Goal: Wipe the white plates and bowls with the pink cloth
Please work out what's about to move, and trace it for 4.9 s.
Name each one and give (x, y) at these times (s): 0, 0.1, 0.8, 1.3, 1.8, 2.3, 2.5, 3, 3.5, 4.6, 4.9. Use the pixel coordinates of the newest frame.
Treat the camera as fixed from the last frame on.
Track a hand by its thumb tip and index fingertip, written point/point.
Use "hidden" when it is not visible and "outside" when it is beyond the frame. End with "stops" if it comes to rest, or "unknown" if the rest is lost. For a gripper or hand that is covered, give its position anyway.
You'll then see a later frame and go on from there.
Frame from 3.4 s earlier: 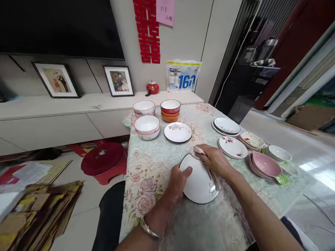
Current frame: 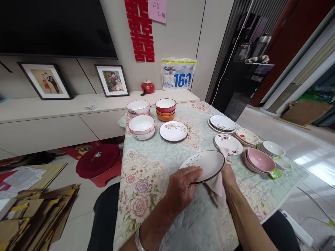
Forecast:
white floral plate with dark rim: (203, 167) (205, 166) (190, 168) (189, 168) (189, 169) (192, 169) stops
pink cloth: (218, 184) (213, 183) (187, 165) (195, 160) (183, 160) (177, 165) (176, 167) (191, 166) (180, 177) (189, 171) (197, 166)
left hand: (199, 183)/(205, 172) (202, 182)/(205, 172) (186, 163)/(185, 156) (185, 166)/(184, 159) (185, 166)/(184, 159) (188, 169)/(186, 162) (190, 172)/(186, 164) (187, 169)/(184, 159) (174, 159)/(184, 158) (182, 164)/(183, 160) (180, 164)/(182, 158)
right hand: (219, 157)/(210, 159) (219, 156)/(209, 157) (186, 160)/(185, 151) (198, 156)/(195, 145) (186, 156)/(179, 156) (179, 160)/(173, 161) (174, 164)/(170, 167) (182, 149)/(180, 150) (181, 175)/(173, 169) (184, 156)/(178, 154) (192, 148)/(189, 147)

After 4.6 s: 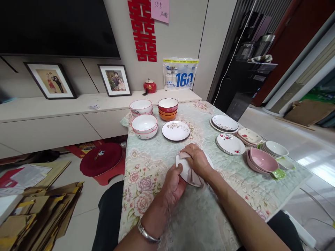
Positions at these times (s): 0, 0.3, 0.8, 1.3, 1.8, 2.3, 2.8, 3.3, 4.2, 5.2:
white floral plate with dark rim: (194, 168) (194, 166) (195, 166) (193, 166) (193, 166) (195, 165) (193, 165) (195, 151) (212, 156) (207, 164)
pink cloth: (192, 170) (200, 165) (204, 184) (195, 168) (208, 185) (195, 189) (205, 190) (204, 192) (207, 186) (207, 186)
left hand: (185, 163)/(186, 159) (183, 163)/(185, 157) (184, 163)/(185, 159) (185, 163)/(185, 158) (184, 163)/(185, 158) (185, 163)/(186, 158) (185, 162)/(183, 155) (190, 166)/(190, 164) (191, 171)/(197, 157) (194, 163)/(195, 157)
right hand: (187, 155)/(180, 153) (195, 147)/(192, 147) (206, 173)/(199, 164) (190, 151)/(184, 149) (208, 167)/(205, 158) (194, 180)/(191, 165) (203, 175)/(208, 161) (211, 176)/(208, 165) (219, 166)/(218, 166) (215, 149)/(212, 154)

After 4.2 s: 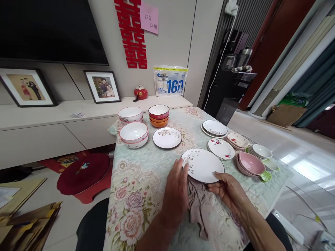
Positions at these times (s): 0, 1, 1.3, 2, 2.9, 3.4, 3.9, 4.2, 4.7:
white floral plate with dark rim: (203, 166) (197, 175) (188, 166) (212, 129) (212, 125) stops
left hand: (183, 181)/(189, 166) (186, 173)/(187, 166) (181, 170)/(176, 160) (189, 176)/(189, 171) (190, 177)/(190, 172) (190, 178)/(191, 172) (190, 178)/(191, 173) (190, 179)/(191, 173) (187, 179)/(189, 172)
right hand: (211, 174)/(210, 174) (206, 156)/(204, 161) (202, 165)/(200, 173) (220, 136)/(219, 135) (219, 131)/(217, 131) (220, 128)/(217, 130) unknown

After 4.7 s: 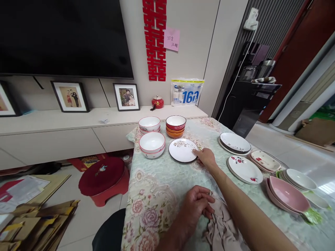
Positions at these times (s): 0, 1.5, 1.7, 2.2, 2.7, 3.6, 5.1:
pink cloth: (221, 224) (223, 234) (224, 240) (213, 207) (207, 207) (206, 195) (208, 200)
white floral plate with dark rim: (183, 150) (195, 184) (196, 187) (200, 191) (200, 190) (205, 193) (208, 198)
left hand: (209, 203)/(210, 194) (189, 185)/(183, 173) (191, 186)/(184, 174) (196, 198)/(192, 176) (197, 200)/(194, 178) (198, 205)/(194, 178) (202, 207)/(197, 179)
right hand: (194, 151)/(198, 156) (219, 201)/(216, 196) (226, 218)/(220, 210) (213, 182)/(210, 184) (192, 181)/(189, 182) (201, 170)/(198, 167) (207, 174)/(205, 174)

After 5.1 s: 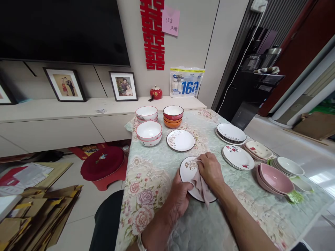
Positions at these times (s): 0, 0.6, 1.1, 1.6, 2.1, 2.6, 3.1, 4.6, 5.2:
pink cloth: (201, 183) (202, 184) (206, 182) (200, 192) (200, 190) (207, 187) (205, 178) (204, 177) (199, 176)
white floral plate with dark rim: (199, 179) (200, 182) (202, 181) (204, 183) (203, 183) (206, 187) (205, 176) (205, 180) (204, 179)
left hand: (194, 188)/(191, 164) (194, 190)/(194, 166) (198, 189)/(194, 165) (197, 193)/(199, 173) (198, 194)/(197, 168) (196, 192)/(198, 167) (198, 187)/(196, 163) (193, 180)/(193, 163) (197, 188)/(194, 160)
right hand: (201, 160)/(199, 160) (193, 163)/(191, 161) (207, 161)/(206, 161) (187, 170)/(184, 169) (196, 164)/(194, 163) (201, 163)/(199, 162) (207, 158)/(206, 157) (205, 158)/(203, 155) (199, 156)/(196, 153)

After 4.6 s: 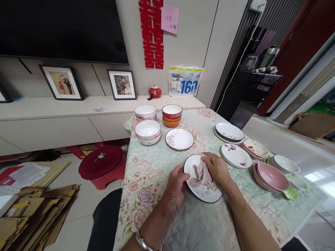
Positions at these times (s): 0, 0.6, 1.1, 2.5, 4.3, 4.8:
pink cloth: (202, 176) (198, 174) (205, 179) (201, 182) (194, 184) (198, 179)
left hand: (192, 178)/(192, 161) (195, 186)/(193, 159) (194, 187)/(192, 161) (193, 187)/(193, 164) (196, 186)/(196, 170) (195, 186)/(194, 164)
right hand: (203, 156)/(201, 153) (198, 154)/(195, 151) (201, 158)/(200, 157) (196, 159)/(193, 155) (183, 169)/(178, 167) (197, 160)/(195, 159)

